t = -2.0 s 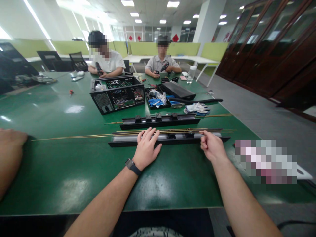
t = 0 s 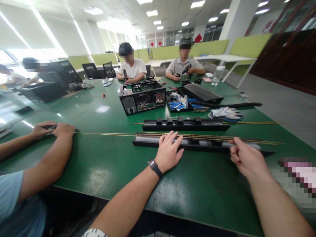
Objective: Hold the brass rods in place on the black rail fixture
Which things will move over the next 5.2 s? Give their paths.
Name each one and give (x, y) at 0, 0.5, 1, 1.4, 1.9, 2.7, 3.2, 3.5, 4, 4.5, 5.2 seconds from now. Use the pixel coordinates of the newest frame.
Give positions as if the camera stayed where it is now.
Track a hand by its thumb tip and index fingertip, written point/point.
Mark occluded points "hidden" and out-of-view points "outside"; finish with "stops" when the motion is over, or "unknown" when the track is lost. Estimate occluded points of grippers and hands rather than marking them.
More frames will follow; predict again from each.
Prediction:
right hand: (232, 137)/(234, 144) (231, 137)/(230, 141) (232, 136)/(230, 142) (233, 137)/(231, 142) (233, 139)/(230, 142) (235, 138)/(231, 142) (236, 138)/(235, 143) (236, 137)/(243, 145) (237, 138)/(245, 141) (239, 140)/(241, 142) (241, 141)/(240, 142)

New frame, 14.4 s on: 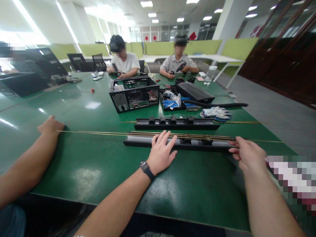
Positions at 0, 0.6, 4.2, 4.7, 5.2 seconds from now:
bundle of thin brass rods: (159, 135) (159, 136) (165, 136) (162, 136) (160, 135)
right hand: (235, 138)/(237, 140) (235, 138)/(237, 140) (242, 140)/(241, 142) (240, 137)/(238, 142) (240, 137)/(235, 141)

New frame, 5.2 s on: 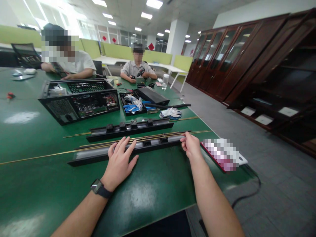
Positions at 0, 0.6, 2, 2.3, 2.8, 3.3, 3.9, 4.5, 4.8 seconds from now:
right hand: (185, 131)/(183, 134) (185, 130)/(184, 134) (177, 133)/(176, 136) (173, 134)/(172, 137) (172, 135)/(170, 137) (172, 134)/(170, 137) (172, 132)/(172, 137) (174, 132)/(174, 136) (180, 131)/(180, 135)

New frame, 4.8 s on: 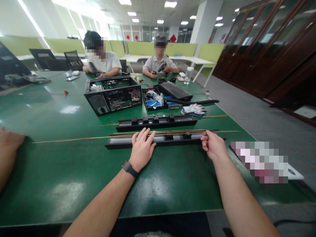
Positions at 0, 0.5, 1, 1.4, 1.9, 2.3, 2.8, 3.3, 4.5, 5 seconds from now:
bundle of thin brass rods: (144, 134) (146, 134) (147, 134) (150, 134) (150, 134) (152, 134) (153, 134) (154, 134) stops

